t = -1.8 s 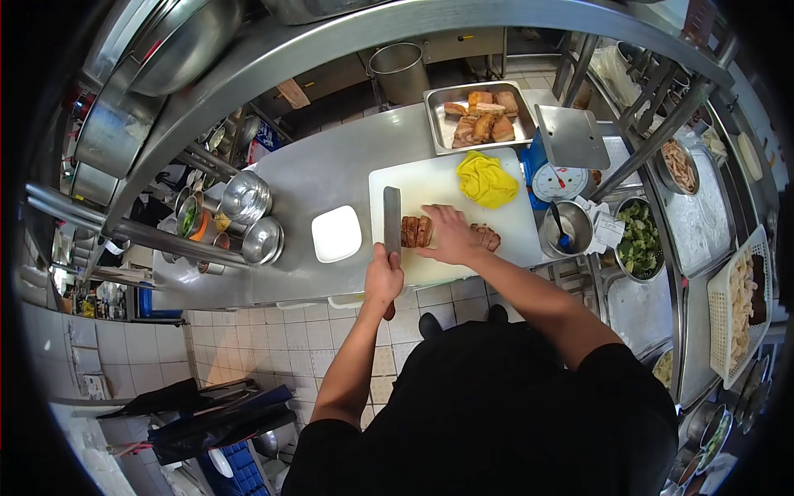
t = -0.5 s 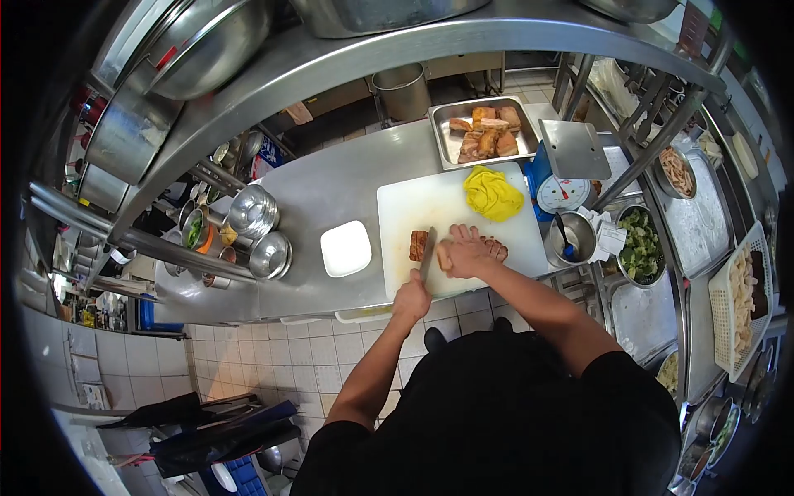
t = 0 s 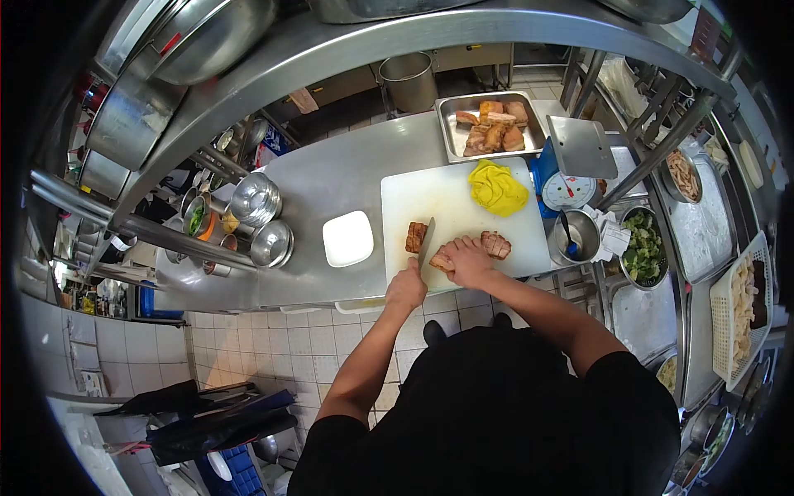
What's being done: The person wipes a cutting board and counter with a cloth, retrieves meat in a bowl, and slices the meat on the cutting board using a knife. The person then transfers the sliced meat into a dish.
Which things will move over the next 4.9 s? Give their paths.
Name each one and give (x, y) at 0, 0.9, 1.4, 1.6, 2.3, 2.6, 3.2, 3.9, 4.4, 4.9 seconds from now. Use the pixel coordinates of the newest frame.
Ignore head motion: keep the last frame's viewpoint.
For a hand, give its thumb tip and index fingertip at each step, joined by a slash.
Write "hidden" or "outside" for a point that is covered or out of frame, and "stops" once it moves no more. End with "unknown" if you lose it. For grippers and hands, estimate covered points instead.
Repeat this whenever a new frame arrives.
cleaver with red handle: (426, 244) (447, 245) (453, 251) (440, 246) (428, 248) (435, 249) (432, 249) (425, 292) (447, 272) (443, 268)
pork belly piece: (443, 260) (447, 255) (448, 254) (450, 256) (442, 253) (445, 254) (449, 255) (444, 257) (473, 234) (494, 241)
left hand: (419, 277)/(412, 270) (439, 279)/(433, 269) (445, 288)/(440, 279) (435, 281)/(427, 275) (423, 280)/(418, 272) (427, 283)/(423, 276) (429, 281)/(421, 275) (428, 309)/(428, 309) (447, 287)/(449, 287) (440, 290)/(434, 285)
right hand: (450, 271)/(451, 249) (458, 266)/(459, 255) (461, 268)/(463, 257) (481, 219)/(490, 206) (454, 261)/(450, 244) (449, 252)/(448, 248) (467, 220)/(472, 210) (465, 258)/(434, 248) (489, 245)/(464, 228) (512, 244)/(487, 225)

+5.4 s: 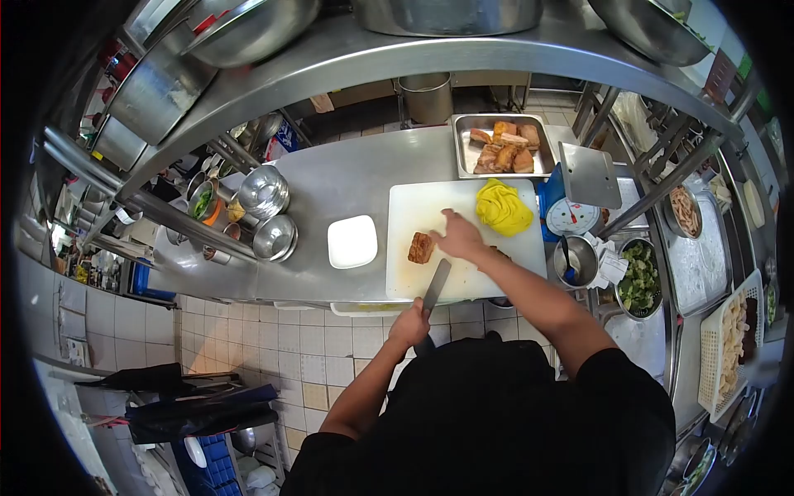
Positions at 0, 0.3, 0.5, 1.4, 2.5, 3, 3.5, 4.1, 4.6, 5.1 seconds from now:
cleaver with red handle: (434, 290) (401, 307) (398, 292) (444, 258) (455, 266) (437, 257) (438, 255) (399, 240) stops
left hand: (426, 311)/(419, 307) (393, 333)/(387, 331) (390, 320)/(384, 318) (427, 296)/(424, 286) (435, 297)/(432, 290) (427, 283)/(420, 280) (425, 284)/(420, 276) (398, 268)/(390, 261) stops
right hand: (439, 234)/(451, 214) (441, 255)/(457, 224) (434, 257)/(458, 230) (453, 277)/(454, 263) (465, 268)/(464, 268) (467, 271)/(466, 270) (469, 272)/(466, 269) (443, 284)/(427, 260) (460, 276)/(430, 261) (464, 272)/(442, 263)

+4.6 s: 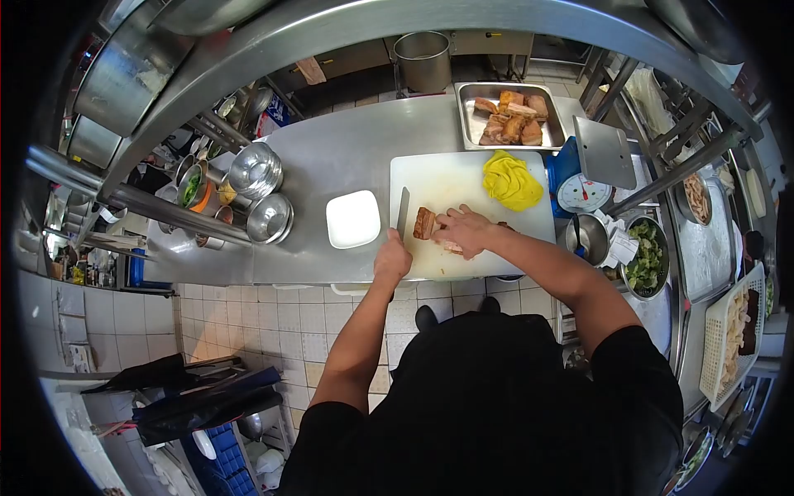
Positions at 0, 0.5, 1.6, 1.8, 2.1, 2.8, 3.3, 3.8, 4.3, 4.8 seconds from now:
cleaver with red handle: (402, 216) (403, 215) (404, 214) (404, 213) (404, 213) (420, 224) (422, 221) (433, 223) (409, 227) (413, 223)
pork belly piece: (450, 241) (457, 239) (471, 231) (471, 231) (468, 230) (474, 230) stops
left hand: (401, 247)/(394, 239) (400, 247)/(394, 240) (402, 248)/(396, 239) (402, 248)/(396, 240) (401, 248)/(394, 240) (408, 258)/(403, 249) (416, 253)/(410, 241) (423, 257)/(419, 248) (403, 261)/(396, 251) (411, 250)/(402, 243)
right hand: (469, 253)/(437, 238) (472, 249)/(449, 240) (447, 279)/(446, 274) (455, 262)/(453, 259) (468, 245)/(469, 234) (434, 244)/(432, 229) (434, 244)/(433, 232) (441, 242)/(441, 229) (426, 236)/(424, 227) (449, 202)/(454, 196)

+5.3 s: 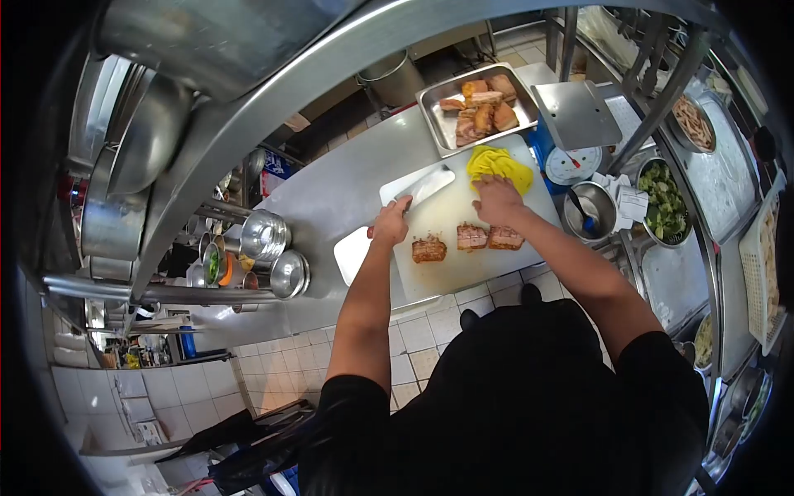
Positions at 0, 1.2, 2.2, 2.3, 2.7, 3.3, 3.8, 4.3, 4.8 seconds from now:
browned pork belly piece: (429, 250) (451, 228) (469, 221) (485, 217) (505, 230) (499, 222) (403, 241) (358, 253) (363, 251)
left hand: (401, 219)/(408, 199) (444, 242)/(441, 218) (467, 237)/(464, 209) (479, 233)/(479, 204) (497, 250)/(492, 222) (500, 241)/(483, 213) (410, 261)/(385, 241) (357, 269)/(346, 250) (361, 265)/(353, 246)
right hand: (479, 204)/(481, 191) (464, 240)/(465, 218) (490, 225)/(487, 214) (505, 223)/(502, 210) (517, 250)/(518, 218) (513, 241)/(505, 205) (422, 255)/(401, 219) (366, 263)/(360, 239) (376, 258)/(370, 239)

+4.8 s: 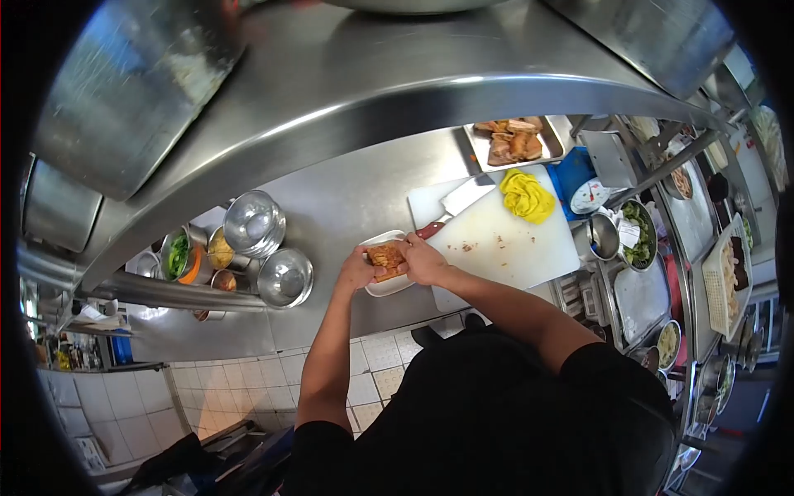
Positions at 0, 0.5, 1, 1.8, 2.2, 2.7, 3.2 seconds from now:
left hand: (385, 272)/(370, 251) (358, 272)/(350, 274) (355, 295)/(357, 300) (368, 283)/(375, 289) (370, 282)/(377, 291) (373, 285)/(380, 290) (378, 304)/(385, 306)
right hand: (407, 265)/(401, 244) (485, 247)/(482, 241) (509, 247)/(506, 241) (413, 249)/(413, 245) (384, 257)/(382, 254) (448, 234)/(443, 228) (538, 224)/(534, 225)

